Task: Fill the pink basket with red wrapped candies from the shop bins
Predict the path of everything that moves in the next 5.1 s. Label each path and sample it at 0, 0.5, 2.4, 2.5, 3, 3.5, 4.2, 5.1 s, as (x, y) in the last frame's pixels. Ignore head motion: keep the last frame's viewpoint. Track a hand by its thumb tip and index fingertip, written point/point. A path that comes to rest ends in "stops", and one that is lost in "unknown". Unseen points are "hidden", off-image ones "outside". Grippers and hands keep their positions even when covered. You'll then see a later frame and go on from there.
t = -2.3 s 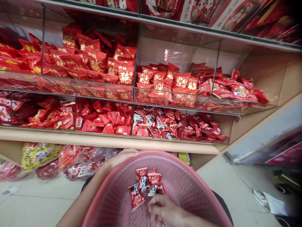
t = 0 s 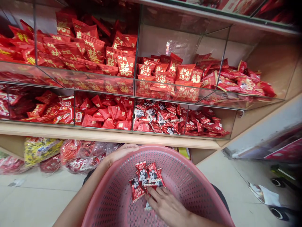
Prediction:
red candy with couple picture: (149, 199) (149, 188) (157, 195) stops
red candy with couple picture: hidden hidden (155, 162) (152, 170) (141, 200) (138, 206) (144, 203) (144, 203)
right hand: (154, 203)/(145, 195) (144, 214)/(143, 208) (153, 156)/(152, 162) (149, 163)/(150, 168) (142, 191)/(142, 195) (137, 207)/(137, 203) (174, 136)/(171, 131) (156, 160)/(152, 163)

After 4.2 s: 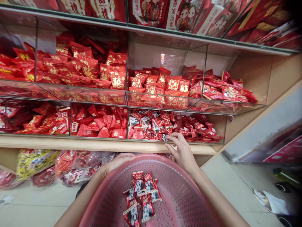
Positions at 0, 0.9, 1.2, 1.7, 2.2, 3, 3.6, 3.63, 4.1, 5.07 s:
red candy with couple picture: hidden (140, 174) (142, 192) (137, 189) (138, 205) (135, 209) stops
red candy with couple picture: hidden hidden hidden hidden hidden hidden (156, 128) (156, 128) (157, 131) (137, 159)
right hand: (168, 144)/(165, 138) (149, 169)/(145, 172) (143, 189)/(145, 192) (141, 196)/(141, 198) outside (148, 165)/(151, 167) (161, 126)/(157, 122) (161, 126)/(157, 122) (166, 132)/(164, 129) (144, 162)/(144, 165)

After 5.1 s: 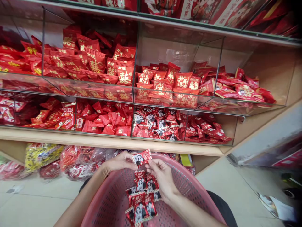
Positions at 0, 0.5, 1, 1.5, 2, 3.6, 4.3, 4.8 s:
red candy with couple picture: (142, 158) (143, 159) (146, 177) (131, 191) (136, 185) (149, 200) stops
right hand: (149, 161)/(149, 163) (152, 159)/(152, 162) (153, 168)/(153, 172) (134, 180)/(137, 184) (137, 173)/(141, 177) (161, 147)/(163, 154) (169, 120)/(171, 120) (177, 133)/(178, 136)

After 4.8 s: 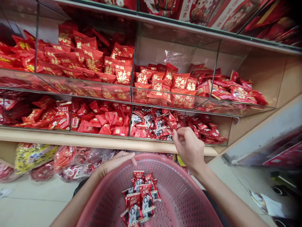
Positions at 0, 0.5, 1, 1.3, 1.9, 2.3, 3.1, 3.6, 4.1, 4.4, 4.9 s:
red candy with couple picture: (173, 125) (138, 176) (135, 173) (136, 172) (139, 180) (127, 191) (129, 189) stops
right hand: (174, 134)/(176, 136) (143, 172)/(147, 178) (142, 174)/(142, 166) (145, 172)/(141, 169) (141, 170)/(144, 175) (128, 179)/(131, 184) (137, 172)/(134, 173) (162, 143)/(160, 141) (167, 136)/(167, 131) (157, 132)/(161, 133) (158, 131)/(158, 128)

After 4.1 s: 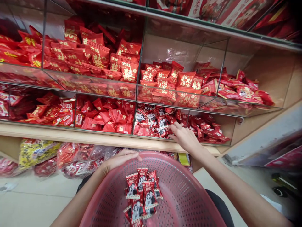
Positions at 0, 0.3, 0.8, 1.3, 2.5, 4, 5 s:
pink plastic basket: (151, 198) (151, 200) (150, 200) (151, 198) (150, 190) (151, 196) (151, 196)
red candy with couple picture: hidden hidden hidden hidden hidden (168, 140) (146, 190)
right hand: (170, 134)/(170, 130) (160, 131)/(164, 131) (161, 129)/(161, 127) (166, 131)/(166, 130) (170, 132)/(166, 132) (179, 141)/(179, 131) (148, 176)/(143, 170)

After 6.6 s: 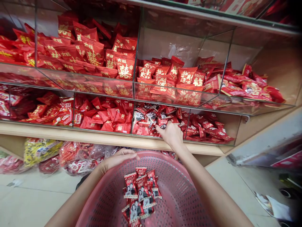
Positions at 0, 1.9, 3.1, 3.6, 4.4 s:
red candy with couple picture: (162, 123) hidden (150, 174) (150, 174) hidden
red candy with couple picture: hidden hidden (161, 128) (167, 136) (136, 173)

